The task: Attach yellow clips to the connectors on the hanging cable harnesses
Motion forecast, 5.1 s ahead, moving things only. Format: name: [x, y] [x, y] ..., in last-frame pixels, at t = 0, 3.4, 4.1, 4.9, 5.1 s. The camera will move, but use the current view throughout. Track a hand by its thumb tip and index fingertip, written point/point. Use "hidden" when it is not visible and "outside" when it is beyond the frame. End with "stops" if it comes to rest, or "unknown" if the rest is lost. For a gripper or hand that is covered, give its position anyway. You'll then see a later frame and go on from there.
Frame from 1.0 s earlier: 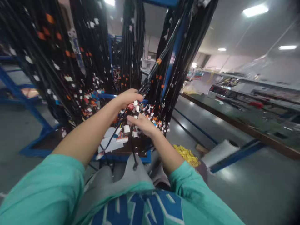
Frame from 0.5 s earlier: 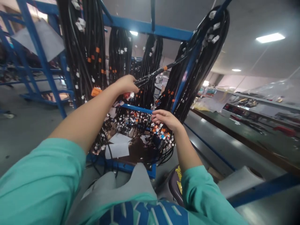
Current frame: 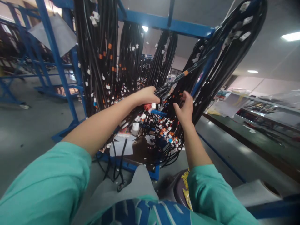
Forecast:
left hand: [156, 103]/[157, 99] [135, 100]/[135, 99] [155, 125]/[155, 124] [181, 135]/[179, 136] [174, 125]/[177, 135]
right hand: [173, 103]/[181, 92] [201, 93]/[201, 99] [181, 123]/[182, 124] [188, 147]/[187, 148] [200, 143]/[193, 144]

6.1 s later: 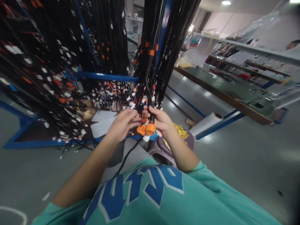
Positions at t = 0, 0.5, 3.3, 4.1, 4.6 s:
black cable harness with connectors: [146, 122] [152, 118] [115, 99] [124, 110] [129, 108]
left hand: [135, 109]/[135, 112] [154, 117]/[162, 118] [123, 87]/[122, 91] [142, 113]/[131, 93] unknown
right hand: [146, 108]/[145, 108] [155, 102]/[154, 107] [141, 91]/[142, 93] [136, 94]/[129, 93] [142, 98]/[134, 99]

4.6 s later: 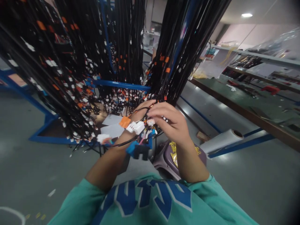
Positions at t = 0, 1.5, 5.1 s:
black cable harness with connectors: [140, 125] [156, 130] hidden
right hand: [154, 116]/[146, 117] [147, 130]/[143, 120] [197, 137]/[192, 135]

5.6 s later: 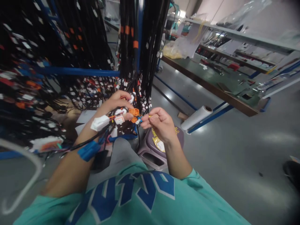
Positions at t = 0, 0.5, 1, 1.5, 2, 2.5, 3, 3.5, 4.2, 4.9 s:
black cable harness with connectors: [120, 117] [118, 119] [117, 119] [117, 119] [121, 124] [121, 122] [129, 129] [133, 123] [98, 103] [113, 102]
small yellow clip: [143, 116] [138, 115] [134, 118] [133, 120] hidden hidden hidden hidden hidden hidden
left hand: [133, 114]/[133, 110] [134, 123]/[133, 115] [134, 125]/[133, 118] [136, 123]/[132, 120] [134, 124]/[133, 121] [134, 118]/[132, 117] [131, 112]/[130, 112] [130, 119]/[135, 115] [98, 95]/[114, 93] [126, 94]/[126, 96]
right hand: [150, 117]/[150, 116] [141, 115]/[139, 117] [135, 116]/[134, 121] [134, 119]/[133, 121] [133, 122]/[135, 120] [143, 123]/[143, 123] [124, 133]/[117, 127] [140, 111]/[137, 108] [143, 103]/[143, 95] unknown

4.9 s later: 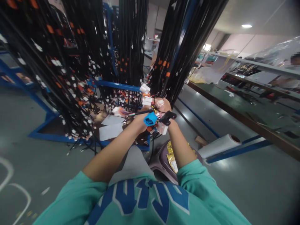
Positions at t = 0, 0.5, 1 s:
left hand: [163, 107]/[160, 109] [167, 115]/[167, 105] [160, 117]/[159, 111]

